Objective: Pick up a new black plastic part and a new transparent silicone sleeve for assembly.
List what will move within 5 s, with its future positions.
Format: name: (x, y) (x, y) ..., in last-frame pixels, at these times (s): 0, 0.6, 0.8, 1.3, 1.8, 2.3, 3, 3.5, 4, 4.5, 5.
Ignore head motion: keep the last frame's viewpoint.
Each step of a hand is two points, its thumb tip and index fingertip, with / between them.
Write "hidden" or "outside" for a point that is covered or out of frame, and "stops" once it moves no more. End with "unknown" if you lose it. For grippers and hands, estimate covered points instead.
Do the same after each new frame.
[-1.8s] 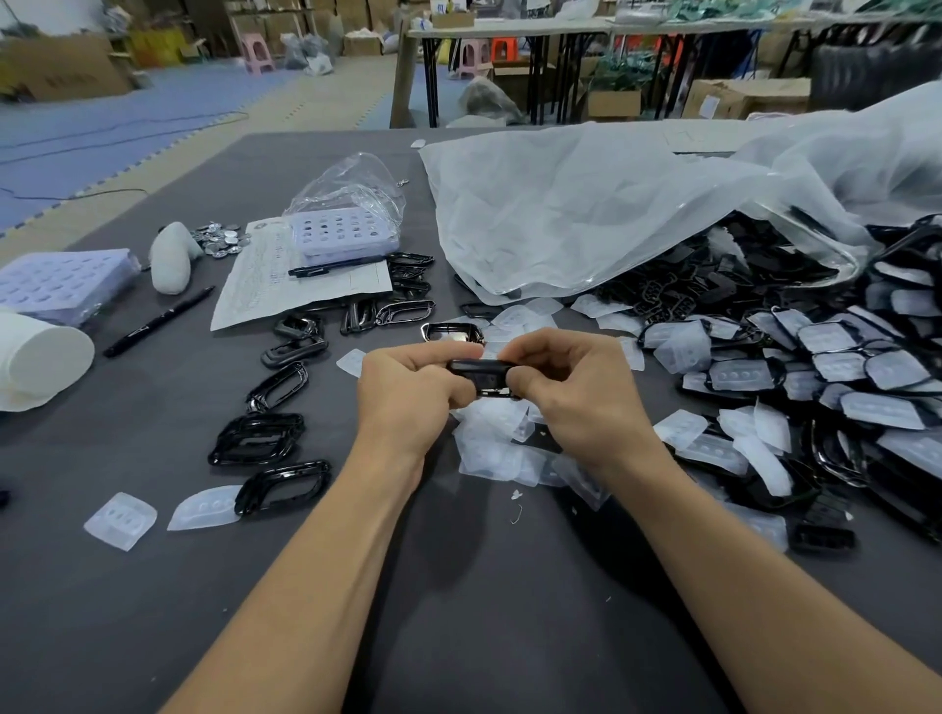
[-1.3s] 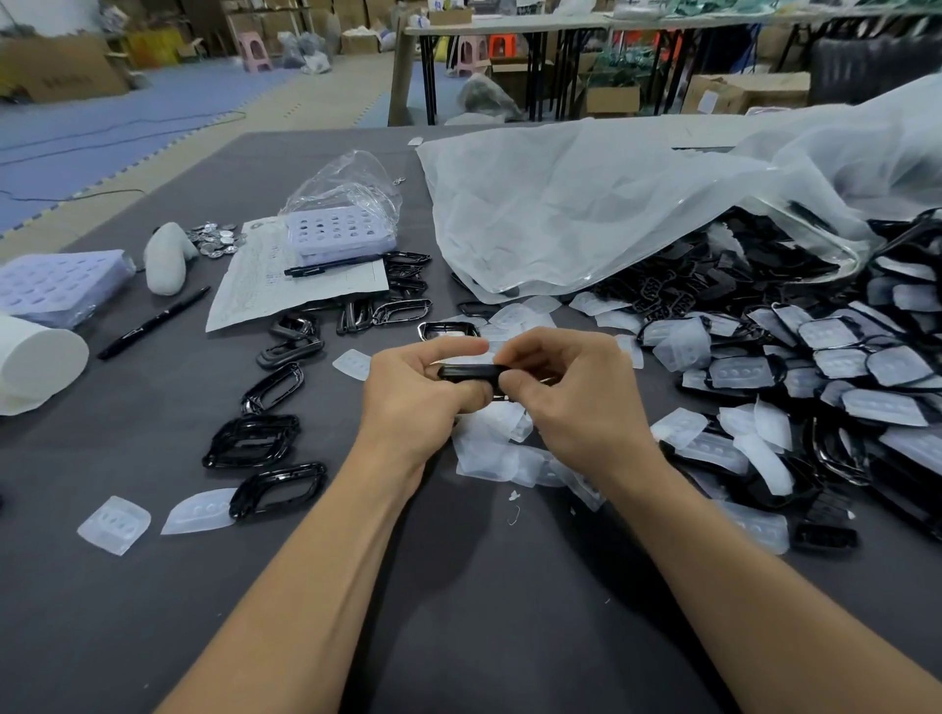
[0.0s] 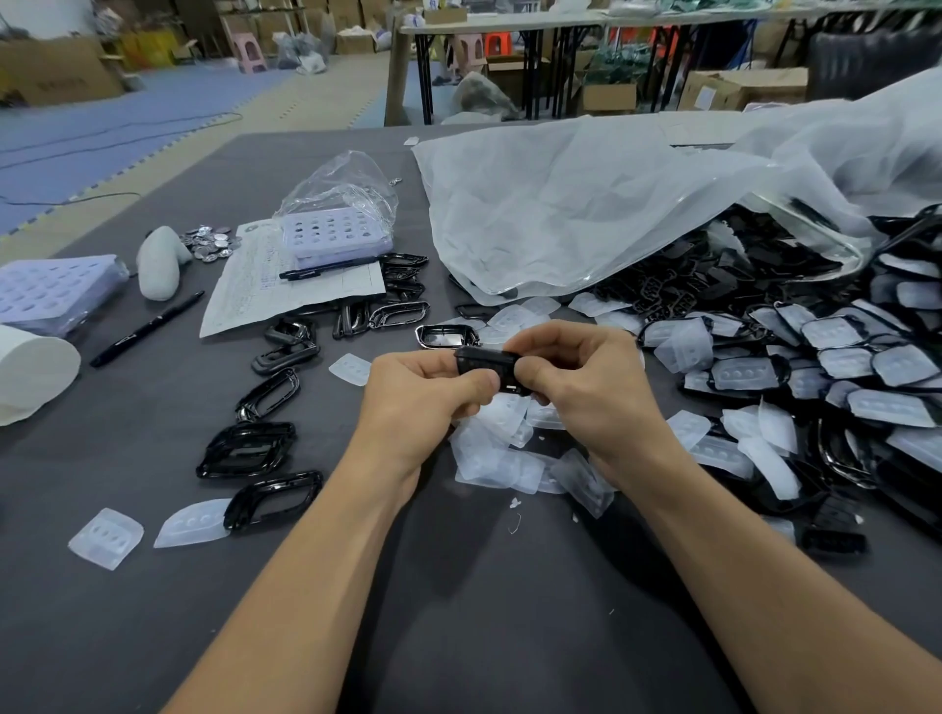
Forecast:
black plastic key fob shell: (489, 365) (501, 363) (492, 349) (474, 342) (458, 346) (460, 349) (482, 360) (483, 363) (473, 351) (488, 358) (505, 374)
translucent silicone sleeve: hidden hidden hidden hidden hidden (505, 374) (523, 350) (524, 360) (495, 356) (520, 347) (493, 365)
left hand: (494, 385)/(493, 379) (496, 381)/(500, 363) (491, 369)/(494, 359) (464, 343)/(487, 325) (442, 339)/(468, 322) (447, 342)/(473, 328) (479, 379)/(488, 337) (478, 380)/(489, 337) (477, 372)/(487, 329) (485, 380)/(496, 331) (499, 400)/(514, 344)
right hand: (519, 370)/(503, 355) (517, 363)/(512, 344) (502, 376)/(505, 365) (503, 354)/(498, 334) (512, 419)/(493, 404) (513, 371)/(508, 373) (531, 337)/(528, 342) (529, 360)/(525, 349) (499, 341)/(491, 351) (519, 342)/(530, 347) (503, 364)/(511, 364)

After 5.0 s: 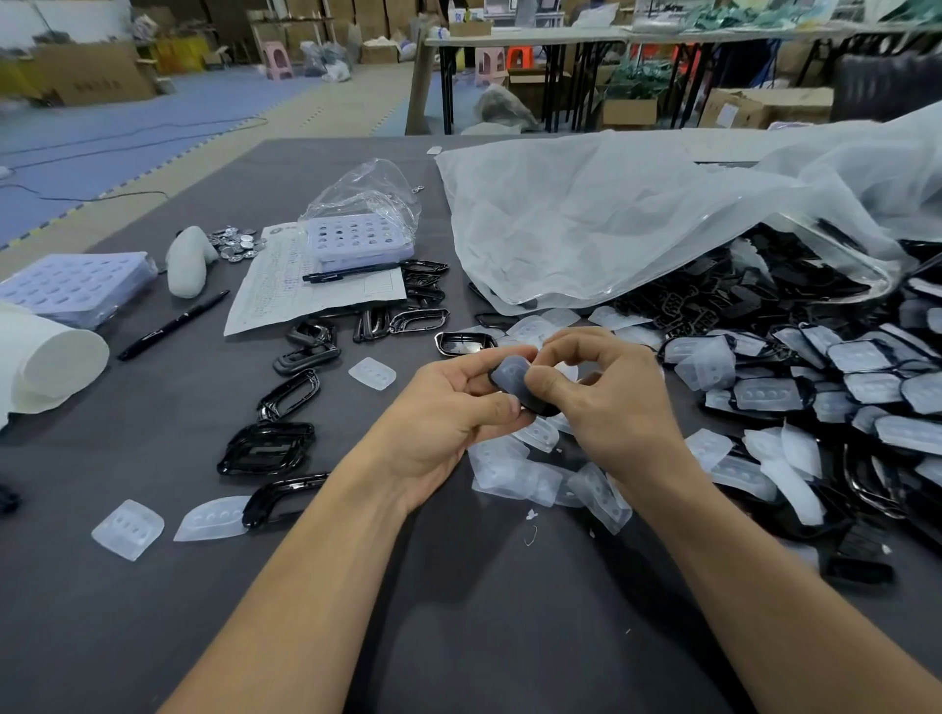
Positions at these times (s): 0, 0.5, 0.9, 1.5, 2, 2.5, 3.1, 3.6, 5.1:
black plastic key fob shell: (524, 384) (517, 382) (516, 385) (518, 382) (517, 384) (524, 381) (526, 381) (522, 401) (515, 357)
translucent silicone sleeve: (512, 375) (513, 378) (510, 379) (518, 382) (517, 384) (524, 381) (521, 383) (522, 402) (521, 345)
left hand: (516, 410)/(534, 355) (522, 410)/(537, 360) (514, 398)/(530, 361) (498, 370)/(510, 362) (495, 369)/(510, 374) (499, 364)/(515, 367) (502, 391)/(507, 376) (517, 373)/(522, 378) (504, 388)/(514, 366)
right hand: (522, 375)/(531, 375) (521, 373)/(539, 384) (522, 382)/(535, 381) (538, 382)/(537, 380) (537, 370)/(527, 375) (554, 365)/(529, 367) (534, 390)/(522, 366) stops

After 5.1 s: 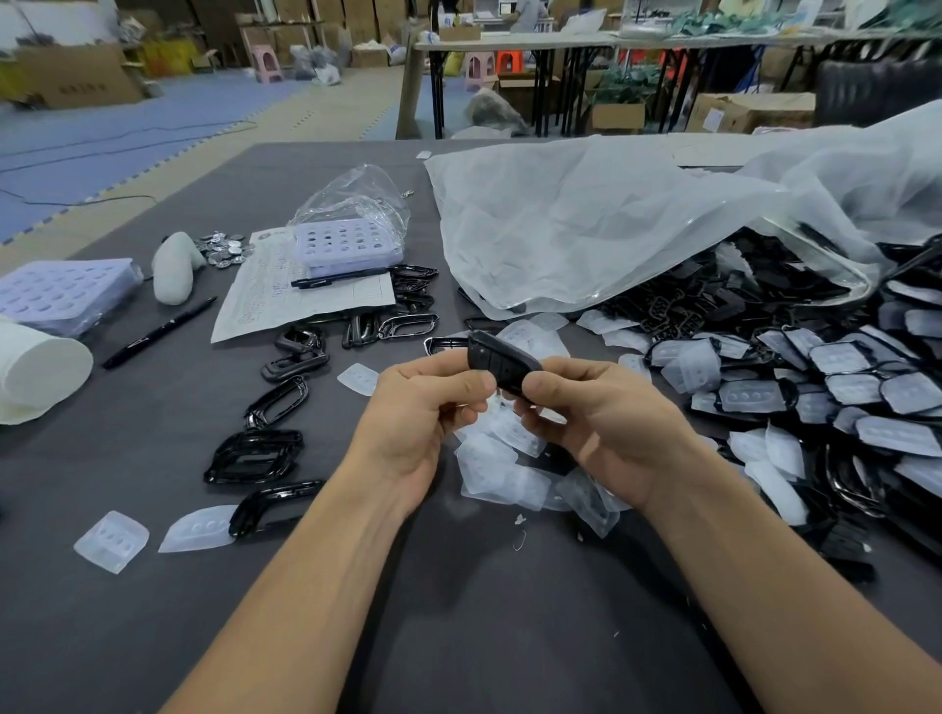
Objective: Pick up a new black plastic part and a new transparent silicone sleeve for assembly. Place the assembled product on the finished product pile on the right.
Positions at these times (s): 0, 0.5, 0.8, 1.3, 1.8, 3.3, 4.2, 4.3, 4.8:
black plastic key fob shell: (503, 362) (738, 326) hidden hidden hidden hidden hidden hidden hidden
glossy black oval frame: (406, 325) (406, 325) (406, 325) (406, 325) (406, 325) (406, 325) (405, 334) (413, 349) (515, 368)
black plastic button insert: hidden hidden hidden hidden (644, 346) (520, 385) (529, 369) (525, 364) (529, 385)
left hand: (493, 393)/(502, 371) (491, 393)/(509, 367) (472, 385)/(482, 349) (495, 399)/(501, 395) (494, 385)/(504, 377) (486, 351)/(487, 378) (372, 338)/(389, 340) (385, 349)/(402, 352) (506, 372)/(497, 328)
right hand: (517, 390)/(514, 386) (753, 327)/(747, 318) (763, 363)/(737, 347) (625, 352)/(649, 317) (652, 354)/(633, 336) (525, 381)/(515, 379) (543, 387)/(528, 368) (540, 387)/(528, 372) (539, 372)/(515, 368)

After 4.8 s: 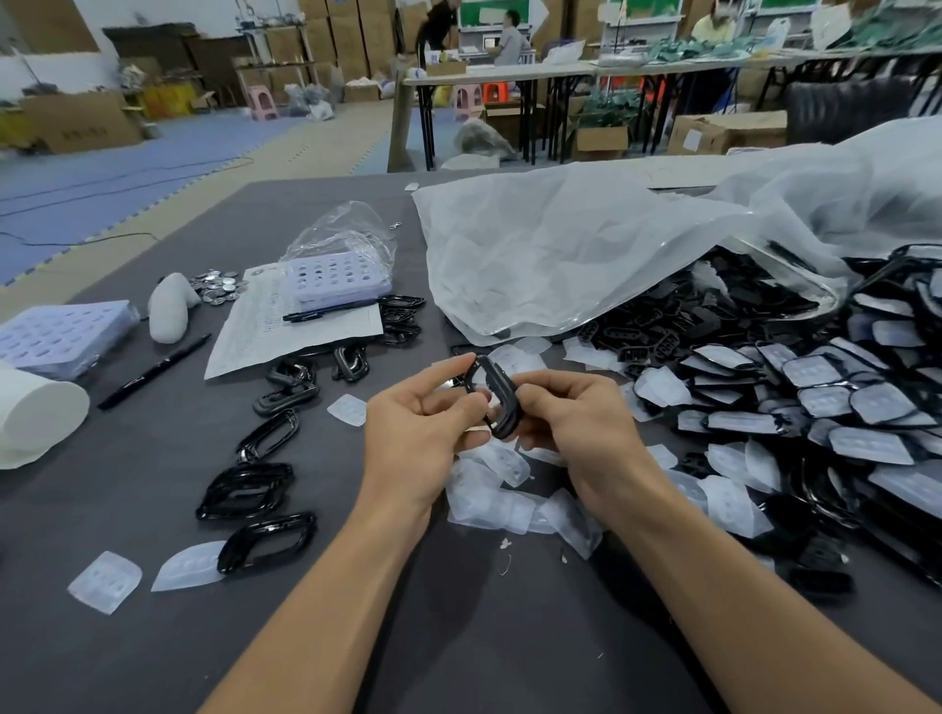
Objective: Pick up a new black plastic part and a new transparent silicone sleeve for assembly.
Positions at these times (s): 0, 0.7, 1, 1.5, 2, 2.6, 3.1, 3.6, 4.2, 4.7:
glossy black oval frame: (493, 395) (495, 392) (492, 386) (499, 385) (442, 370) (437, 369) (471, 391) (485, 401) (476, 395) (485, 397)
black plastic button insert: (509, 409) (496, 389) (493, 384) (501, 386) (444, 369) (439, 369) (470, 388) (487, 401) hidden hidden
translucent silicone sleeve: hidden hidden hidden hidden hidden (508, 446) (502, 386) (513, 376) (481, 399) (484, 398)
left hand: (486, 398)/(476, 356) (494, 396)/(494, 378) (488, 397)/(492, 377) (503, 388)/(506, 380) (439, 371)/(446, 339) (435, 368)/(445, 343) (485, 410)/(494, 362) (493, 419)/(502, 368) stops
right hand: (519, 396)/(495, 394) (503, 403)/(485, 398) (503, 421)/(488, 398) (513, 402)/(503, 396) (515, 413)/(506, 424) (517, 427)/(509, 444) (518, 394)/(514, 393) (524, 368)/(528, 375) (497, 395)/(494, 384) (492, 408)/(496, 390)

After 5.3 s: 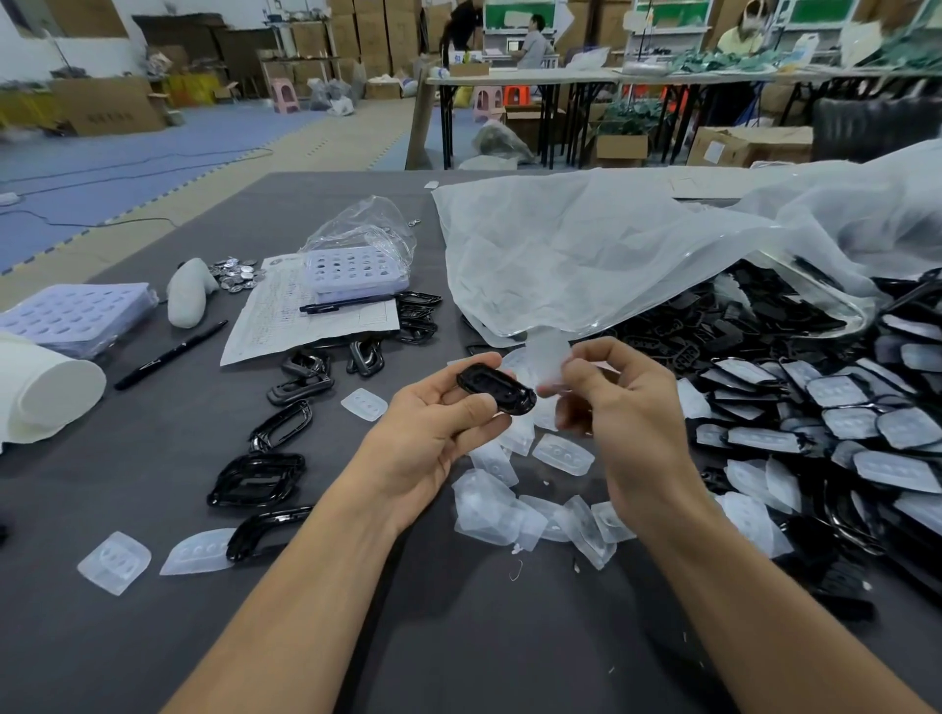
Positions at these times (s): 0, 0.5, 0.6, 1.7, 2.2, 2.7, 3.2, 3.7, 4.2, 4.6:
glossy black oval frame: (496, 389) (504, 407) (508, 413) (524, 432) (527, 437) (517, 425) (516, 427) (516, 411) (522, 408) (525, 414)
black plastic button insert: (496, 389) (504, 407) (507, 410) hidden hidden hidden hidden hidden hidden hidden
translucent silicone sleeve: (546, 356) (546, 399) (539, 405) (525, 435) (527, 442) (515, 422) (511, 425) (516, 411) (521, 408) (525, 414)
left hand: (494, 406)/(502, 362) (504, 416)/(516, 376) (511, 424)/(524, 382) (512, 432)/(547, 421) (520, 443)/(545, 426) (509, 427)/(533, 410) (505, 413)/(515, 407) (493, 403)/(499, 394) (503, 409)/(509, 397) (509, 409)/(521, 405)
right hand: (563, 364)/(560, 370) (559, 386)/(532, 364) (550, 393)/(535, 370) (530, 412)/(529, 411) (520, 405)/(524, 413) (523, 409)/(525, 410) (518, 416)/(517, 413) (538, 411)/(523, 408) (539, 395)/(524, 399) (544, 388)/(527, 399)

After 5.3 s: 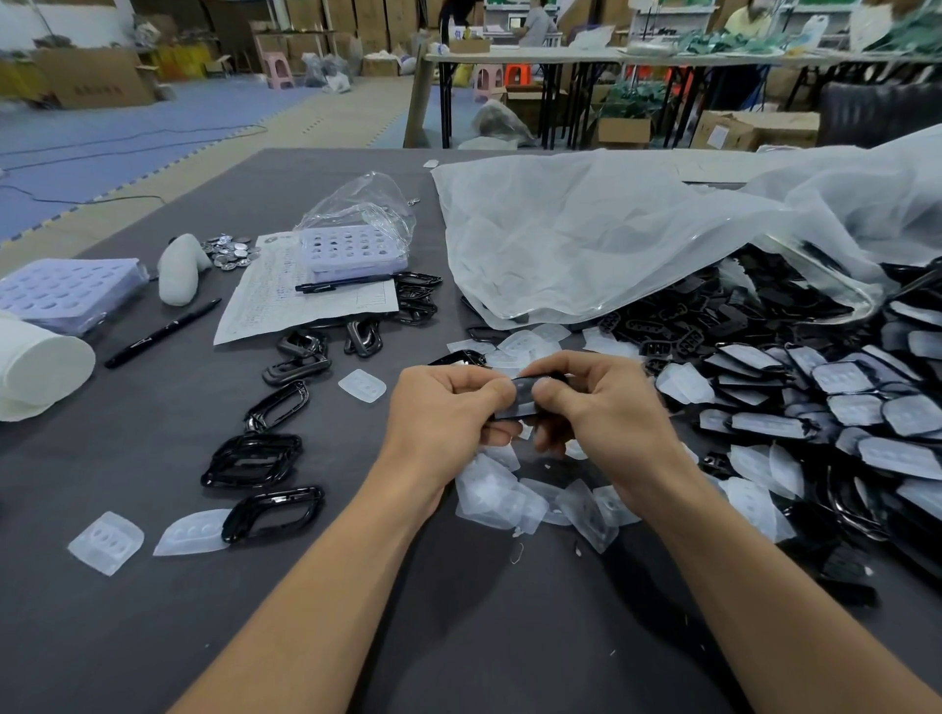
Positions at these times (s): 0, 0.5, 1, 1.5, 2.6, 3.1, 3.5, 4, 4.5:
glossy black oval frame: (524, 397) (526, 399) (533, 397) (536, 396) (525, 395) (527, 401) (527, 392) (542, 385) (526, 385)
translucent silicone sleeve: (523, 397) (526, 399) (532, 397) (530, 398) (525, 395) (527, 401) (526, 393) (539, 387) (525, 386)
left hand: (509, 390)/(522, 392) (511, 388)/(522, 391) (513, 398)/(539, 388) (518, 419)/(539, 398) (513, 394)/(524, 391) (513, 398)/(527, 390) (510, 393)/(525, 392) (503, 417)/(541, 397) (508, 404)/(520, 378)
right hand: (537, 384)/(522, 381) (543, 383)/(530, 385) (548, 377)/(539, 384) (543, 391)/(530, 377) (551, 390)/(521, 367) (545, 380)/(524, 382) (541, 394)/(524, 367) (562, 384)/(544, 364) (559, 390)/(526, 332)

